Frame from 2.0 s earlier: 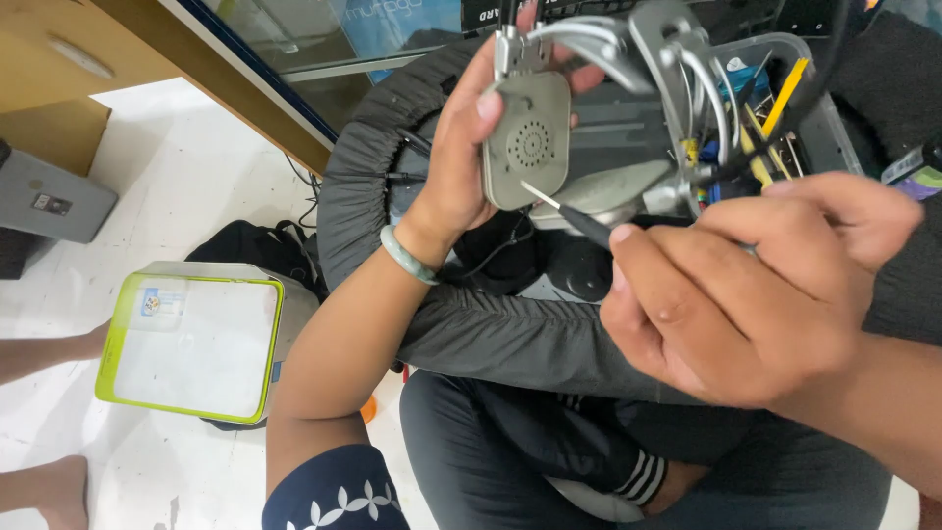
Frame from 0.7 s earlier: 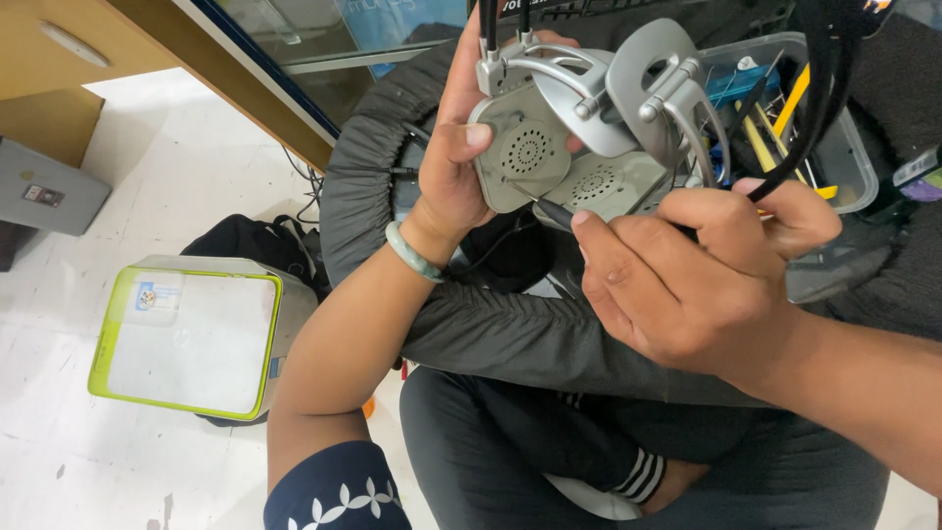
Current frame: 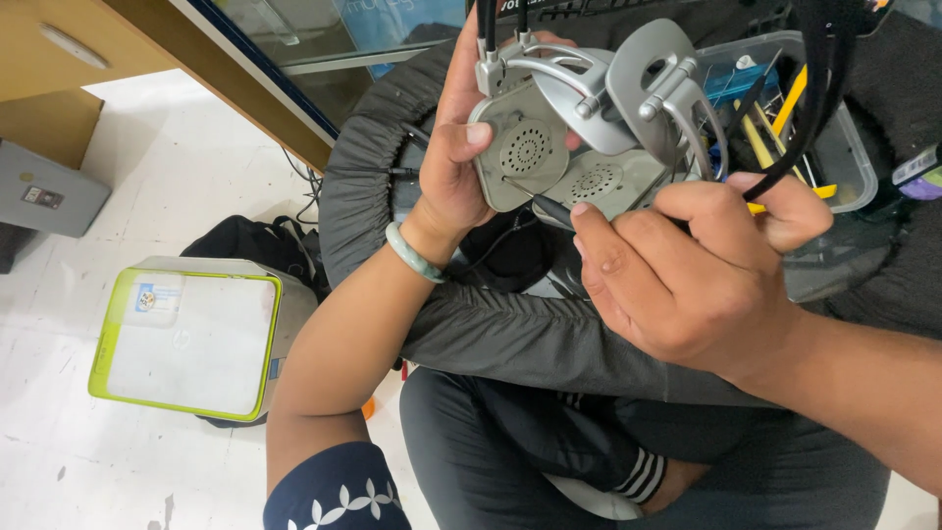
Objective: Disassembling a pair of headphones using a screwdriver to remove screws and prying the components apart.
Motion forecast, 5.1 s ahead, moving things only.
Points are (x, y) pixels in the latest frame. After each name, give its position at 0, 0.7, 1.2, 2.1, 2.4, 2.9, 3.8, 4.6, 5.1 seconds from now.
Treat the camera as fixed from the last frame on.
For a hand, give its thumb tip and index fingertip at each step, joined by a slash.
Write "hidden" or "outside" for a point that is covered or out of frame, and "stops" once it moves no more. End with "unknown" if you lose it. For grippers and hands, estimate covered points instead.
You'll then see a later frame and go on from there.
silver headphones with black headband: (618, 110) (621, 109) (631, 114) (631, 116) (633, 125) (642, 132) (635, 112) stops
black screwdriver with pink cap: (565, 216) (570, 214) (618, 170) (623, 174) (611, 195) (607, 228) (616, 180) (696, 150) (748, 131)
left hand: (488, 125)/outside (491, 123)/outside (509, 129)/(539, 25) (508, 114)/(552, 50) (515, 113)/(565, 51) (516, 105)/(569, 64) (511, 89)/(547, 37) (492, 77)/(542, 37) (496, 81)/(560, 40)
right hand: (605, 225)/(587, 224) (587, 228)/(596, 208) (650, 197)/(655, 165) (651, 206)/(655, 195) (626, 227)/(627, 218) (657, 275)/(636, 267) (684, 217)/(640, 177) outside (722, 141)/(743, 92)

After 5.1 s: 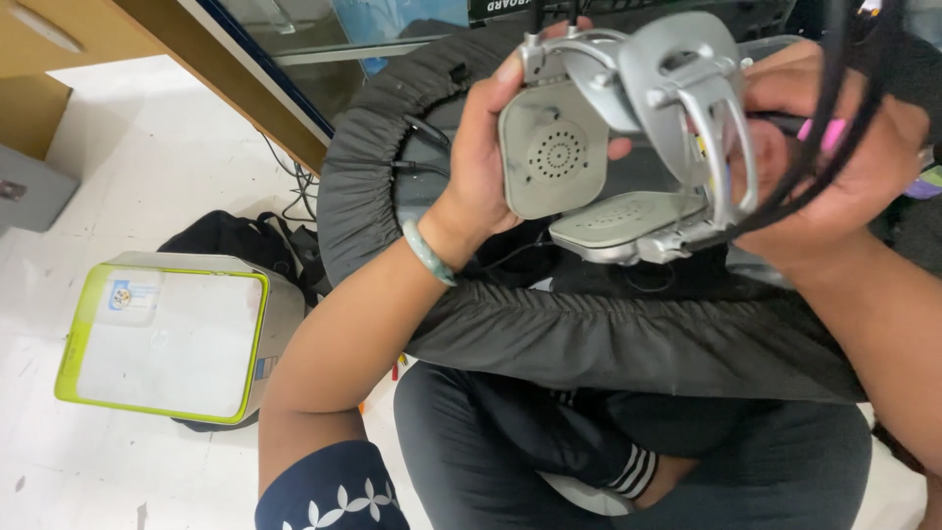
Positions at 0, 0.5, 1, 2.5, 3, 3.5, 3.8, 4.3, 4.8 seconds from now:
silver headphones with black headband: (648, 110) (666, 128) (662, 122) (660, 121) (663, 134) (672, 137) (681, 142) (688, 142) (695, 133)
black screwdriver with pink cap: (765, 124) (765, 111) (755, 106) (736, 155) (750, 159) (757, 169) (753, 195) (735, 202) (740, 156)
left hand: (510, 72)/(574, 32) (535, 74)/(596, 47) (538, 73)/(599, 48) (544, 74)/(601, 54) (554, 89)/(605, 63) (564, 93)/(618, 74) (567, 96)/(621, 78) (568, 91)/(624, 68) (573, 94)/(620, 102)
right hand: (741, 133)/(758, 86) (737, 113)/(725, 82) (707, 103)/(702, 85) (712, 123)/(727, 113) (674, 138)/(679, 154) (692, 142)/(696, 136) (729, 163)/(692, 129) (691, 159)/(698, 86) (673, 136)/(686, 120)

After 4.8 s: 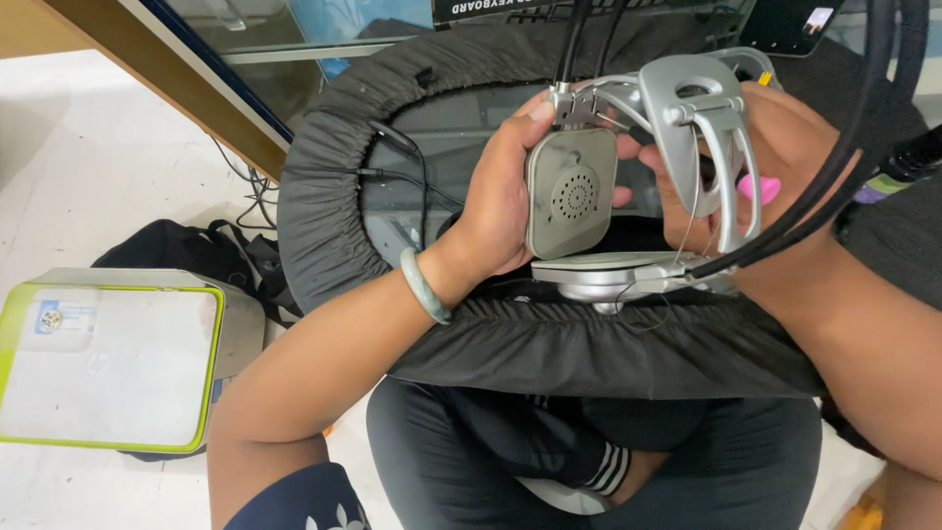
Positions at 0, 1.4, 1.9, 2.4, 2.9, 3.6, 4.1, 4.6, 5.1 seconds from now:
silver headphones with black headband: (670, 147) (672, 149) (676, 143) (696, 143) (692, 144) (678, 141) (654, 125) (650, 130) (653, 121)
black screwdriver with pink cap: (714, 171) (710, 179) (717, 162) (731, 112) (732, 127) (731, 126) (749, 116) (734, 113) (722, 106)
left hand: (550, 106)/(596, 115) (549, 105)/(597, 92) (543, 100)/(601, 121) (554, 106)/(603, 118) (552, 103)/(617, 127) (551, 105)/(616, 128) (538, 105)/(605, 125) (539, 104)/(606, 124) (534, 99)/(597, 119)
right hand: (650, 150)/(661, 134) (724, 95)/(646, 125) (658, 149)/(667, 81) (765, 126)/(696, 107) (707, 114)/(682, 80) (719, 113)/(720, 91) (672, 122)/(695, 97) (681, 104)/(676, 93) (653, 123)/(654, 118)

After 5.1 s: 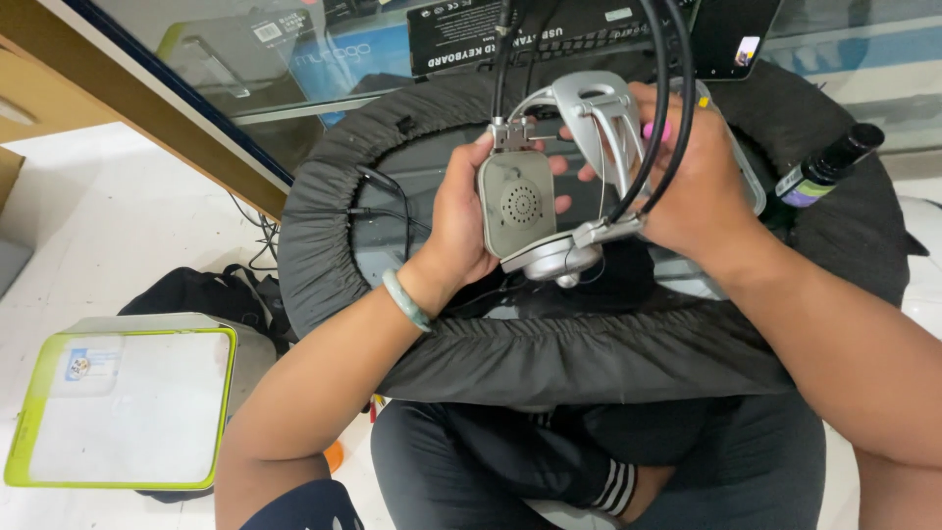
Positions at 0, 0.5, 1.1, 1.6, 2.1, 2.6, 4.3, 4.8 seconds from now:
silver headphones with black headband: (592, 147) (602, 141) (594, 141) (599, 141) (604, 138) (609, 141) (536, 258) (536, 258)
black screwdriver with pink cap: (636, 131) (623, 111) (582, 135) (579, 139) (567, 141) (583, 154) (463, 287) (523, 213)
left hand: (486, 137)/(545, 149) (490, 132)/(514, 141) stops
right hand: (582, 149)/(581, 146) (583, 124)/(607, 95) (608, 132)/(636, 154) (597, 138)/(631, 160) (566, 140)/(589, 146) (565, 168)/(585, 148) (443, 335)/(483, 325) (286, 256)/(323, 291)

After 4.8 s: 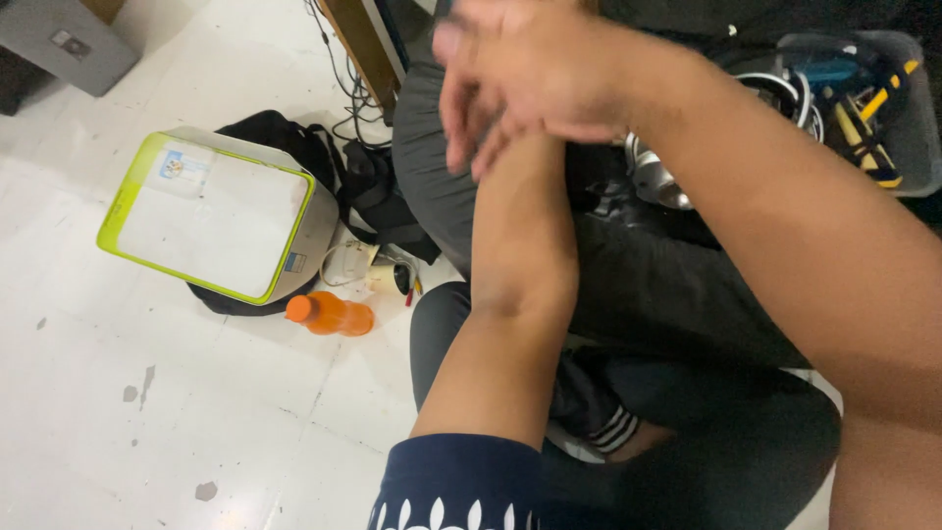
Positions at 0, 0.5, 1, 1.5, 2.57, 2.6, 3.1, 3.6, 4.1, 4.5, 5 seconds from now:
silver headphones with black headband: (736, 110) (736, 110) (747, 61) outside outside outside outside outside outside outside outside
black screwdriver with pink cap: (723, 82) outside outside outside (836, 68) (835, 68) (827, 66) (815, 78) (818, 86) (819, 80) (815, 79)

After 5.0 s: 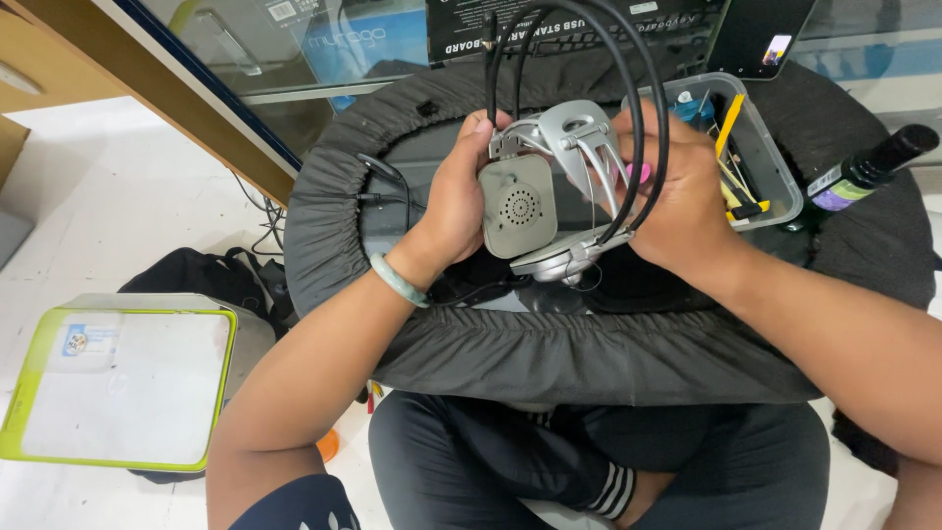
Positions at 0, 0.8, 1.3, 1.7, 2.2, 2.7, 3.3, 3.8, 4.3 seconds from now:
silver headphones with black headband: (571, 162) (569, 161) (568, 158) (530, 151) (411, 146) (467, 161) (510, 177) (569, 178) (569, 181)
black screwdriver with pink cap: (627, 171) (634, 170) (637, 166) (634, 146) (558, 175) (563, 179) (649, 153) (652, 140) (632, 183)
left hand: (487, 124)/(507, 130) (487, 123)/(505, 130) (483, 121)/(504, 127) (456, 104)/(503, 118) (354, 95)/(440, 86) (422, 114)/(460, 112) (456, 132)/(481, 118) (479, 143)/(501, 122) (483, 147)/(506, 126)
right hand: (577, 173)/(601, 164) (577, 178)/(580, 182) (582, 155)/(595, 170) (593, 137)/(592, 143) (566, 199)/(537, 191) (591, 209)/(551, 193) (608, 152)/(613, 147) (615, 151)/(626, 137) (600, 168)/(623, 211)

